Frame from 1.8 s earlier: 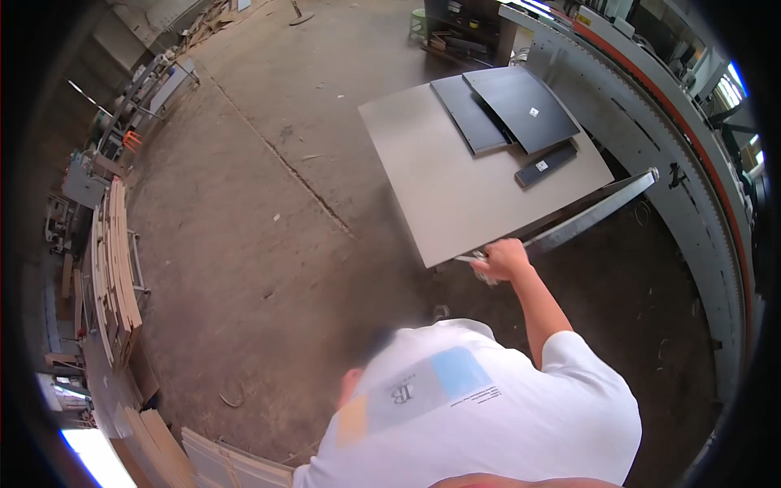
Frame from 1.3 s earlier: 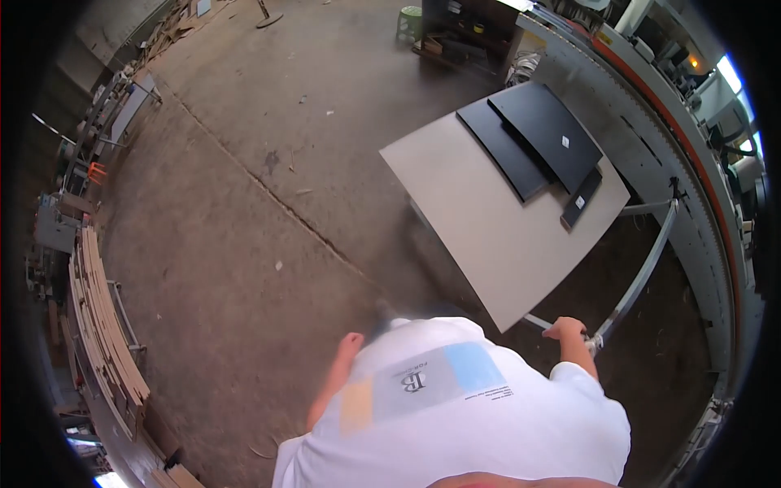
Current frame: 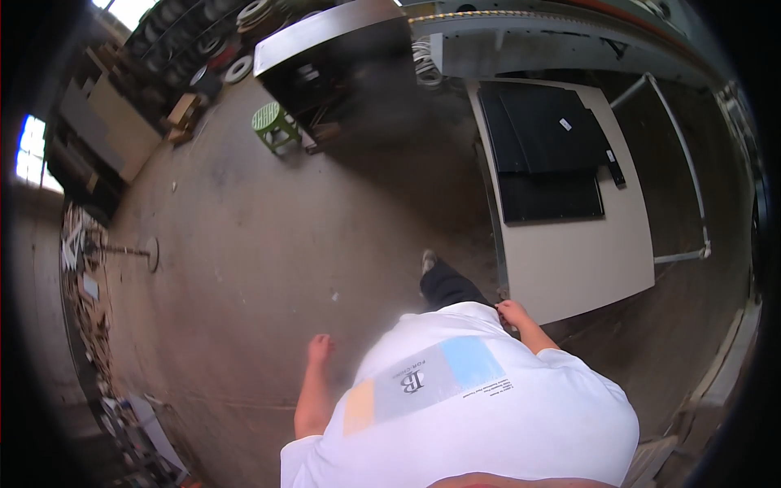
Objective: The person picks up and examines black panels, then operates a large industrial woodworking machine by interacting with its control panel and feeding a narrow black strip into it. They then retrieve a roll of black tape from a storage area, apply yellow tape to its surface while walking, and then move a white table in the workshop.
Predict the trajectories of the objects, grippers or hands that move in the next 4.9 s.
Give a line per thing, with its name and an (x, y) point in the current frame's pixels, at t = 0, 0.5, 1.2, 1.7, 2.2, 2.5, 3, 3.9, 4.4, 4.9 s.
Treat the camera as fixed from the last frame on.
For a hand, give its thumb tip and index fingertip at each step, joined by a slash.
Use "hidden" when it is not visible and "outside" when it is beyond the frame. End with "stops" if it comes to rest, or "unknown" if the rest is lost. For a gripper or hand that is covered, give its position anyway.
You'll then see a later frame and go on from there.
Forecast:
square black panel: (549, 129) (549, 129) (555, 131) (553, 124) (534, 134) (534, 119) (487, 48) (450, 7) (483, 5) outside
square black panel: (519, 152) (519, 152) (519, 152) (519, 152) (519, 152) (519, 152) (519, 152) (519, 152) (519, 152) (535, 132)
left hand: (329, 334)/(331, 335) (371, 208)/(370, 208) (488, 103)/(490, 100) (504, 99)/(497, 99) (479, 146)/(475, 152) (486, 114)/(483, 121) (439, 57)/(438, 62) (428, 34)/(430, 43) (457, 31)/(456, 39) (477, 101)/(479, 101)
right hand: (494, 304)/(494, 311) (472, 233)/(471, 236) (531, 192)/(530, 206) (529, 191)/(519, 197) (512, 208)/(502, 209) (534, 196)/(517, 202) (524, 111)/(512, 123) (462, 44)/(465, 55) (480, 73)/(476, 80) (461, 157)/(454, 164)

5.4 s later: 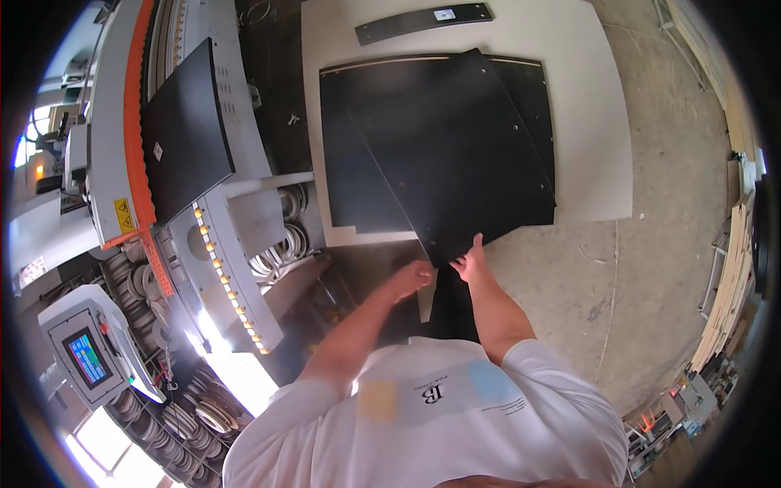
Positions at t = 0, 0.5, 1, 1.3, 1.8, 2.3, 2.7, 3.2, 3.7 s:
square black panel: (449, 152) (496, 197) (423, 227) (312, 240) (247, 287) (238, 294) (237, 295) (229, 245) (146, 83)
left hand: (427, 273)/(426, 264) (425, 201)/(420, 203) (370, 273)/(372, 272) (310, 312)/(319, 311) (302, 324)/(312, 324) (285, 327)/(297, 327) (283, 328)/(295, 327) (266, 298)/(280, 298) (324, 232)/(320, 224)
right hand: (476, 231)/(462, 239) (546, 265)/(530, 269) (540, 236)/(530, 235) (449, 200)/(453, 208) (335, 278)/(353, 272) (317, 285)/(334, 279) (313, 289)/(331, 284) (296, 254)/(315, 250) (445, 266)/(450, 270)

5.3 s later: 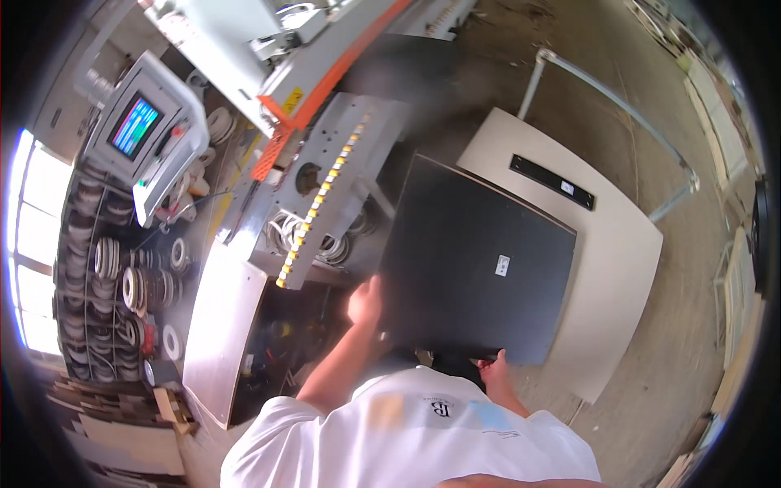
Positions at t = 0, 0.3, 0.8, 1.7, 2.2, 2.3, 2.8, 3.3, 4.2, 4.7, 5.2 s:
large notched black panel: (476, 262) (392, 262) (304, 282) (299, 268) (318, 237) (319, 230) (341, 188) (388, 12) stops
narrow black strip: (553, 182) (553, 182) (553, 182) (553, 182) (553, 182) (553, 182) (553, 182) (549, 178) (451, 218) (363, 249) (321, 278)
left hand: (376, 277)/(375, 292) (299, 333)/(312, 337) (284, 376)/(293, 374) (283, 367)/(294, 363) (296, 333)/(307, 331) (299, 326)/(310, 324) (309, 321)/(326, 318) (366, 355)/(368, 359) (363, 308)/(366, 311) (327, 297)/(312, 279) (265, 285)/(261, 279)
right hand: (505, 346)/(491, 348) (473, 321)/(465, 325) (382, 290)/(388, 288) (369, 299)/(380, 278) (385, 251)/(397, 236) (390, 243)/(401, 227) (462, 212)/(469, 207) (512, 179)/(523, 161) (442, 228)/(453, 200) (463, 204)/(461, 195) (419, 240)/(418, 244)

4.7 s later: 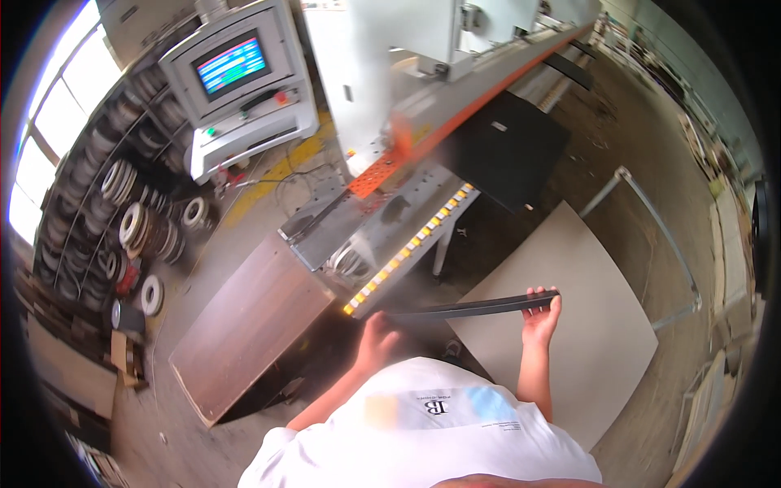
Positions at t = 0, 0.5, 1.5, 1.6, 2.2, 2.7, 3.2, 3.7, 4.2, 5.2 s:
narrow black strip: (470, 309) (427, 326) (454, 251) (443, 251) (391, 229) (382, 228) (390, 228) (384, 228) stops
left hand: (394, 335)/(383, 314) (341, 307)/(336, 299) (398, 334)/(402, 331) (394, 335)/(398, 331) (366, 296)/(372, 294) (365, 281)/(369, 281) (378, 281)/(382, 281) (377, 281)/(381, 282) (376, 283)/(380, 283) (386, 279)/(389, 282)
right hand: (560, 296)/(553, 287) (507, 312)/(500, 314) (507, 265)/(497, 270) (496, 260)/(487, 266) (435, 253)/(434, 271) (426, 256)/(426, 260) (438, 267)/(441, 268) (435, 269)/(440, 267) (434, 268)/(436, 266) (437, 268)/(440, 276)

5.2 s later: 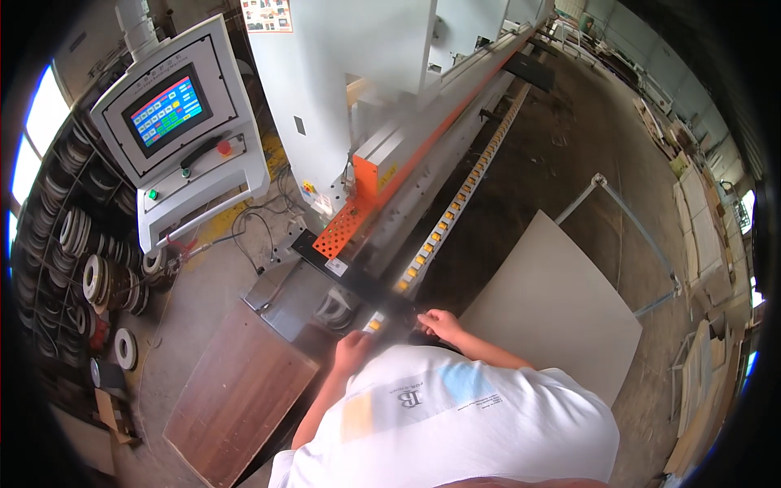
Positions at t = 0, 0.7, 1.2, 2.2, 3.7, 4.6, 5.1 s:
narrow black strip: (355, 281) (364, 281) (364, 280) (366, 273) (366, 272) (340, 274) (340, 274)
left hand: (368, 337)/(371, 338) (369, 336)/(368, 336) (370, 337)/(370, 336) (370, 334)/(372, 333) (352, 323)/(357, 320) (231, 308)/(251, 259) (249, 314)/(272, 270)
right hand: (419, 316)/(423, 323) (421, 316)/(436, 325) (422, 315)/(438, 323) (424, 310)/(437, 321) (424, 309)/(439, 318) (319, 359)/(331, 349) (313, 336)/(341, 342)

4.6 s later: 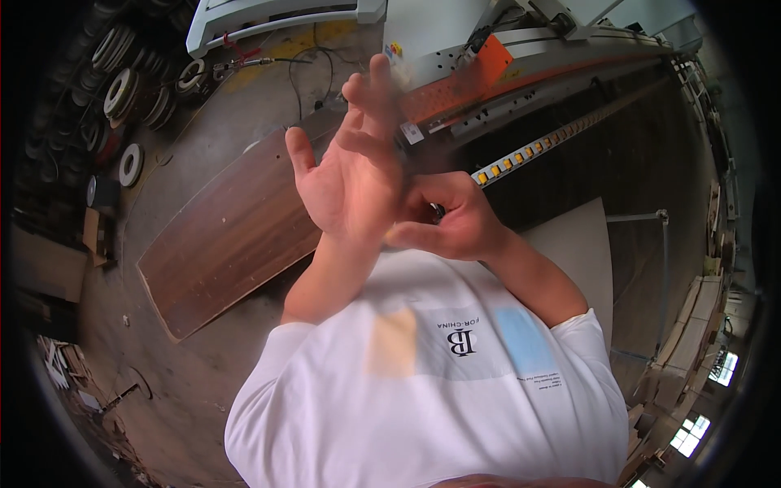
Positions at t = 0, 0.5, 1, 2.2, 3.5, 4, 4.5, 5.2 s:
left hand: (297, 124)/(365, 69) (315, 141)/(379, 96) (317, 142)/(380, 99) (384, 112)/(397, 95) (475, 165)/(468, 191) (508, 187)/(505, 149) (483, 190)/(486, 148) (405, 220)/(406, 206)
right hand: (393, 236)/(409, 228) (394, 202)/(419, 223) (398, 202)/(424, 224) (442, 234)/(427, 157) (481, 187)/(476, 178) (477, 166)/(455, 171) (450, 166)/(435, 166) (453, 214)/(459, 216)

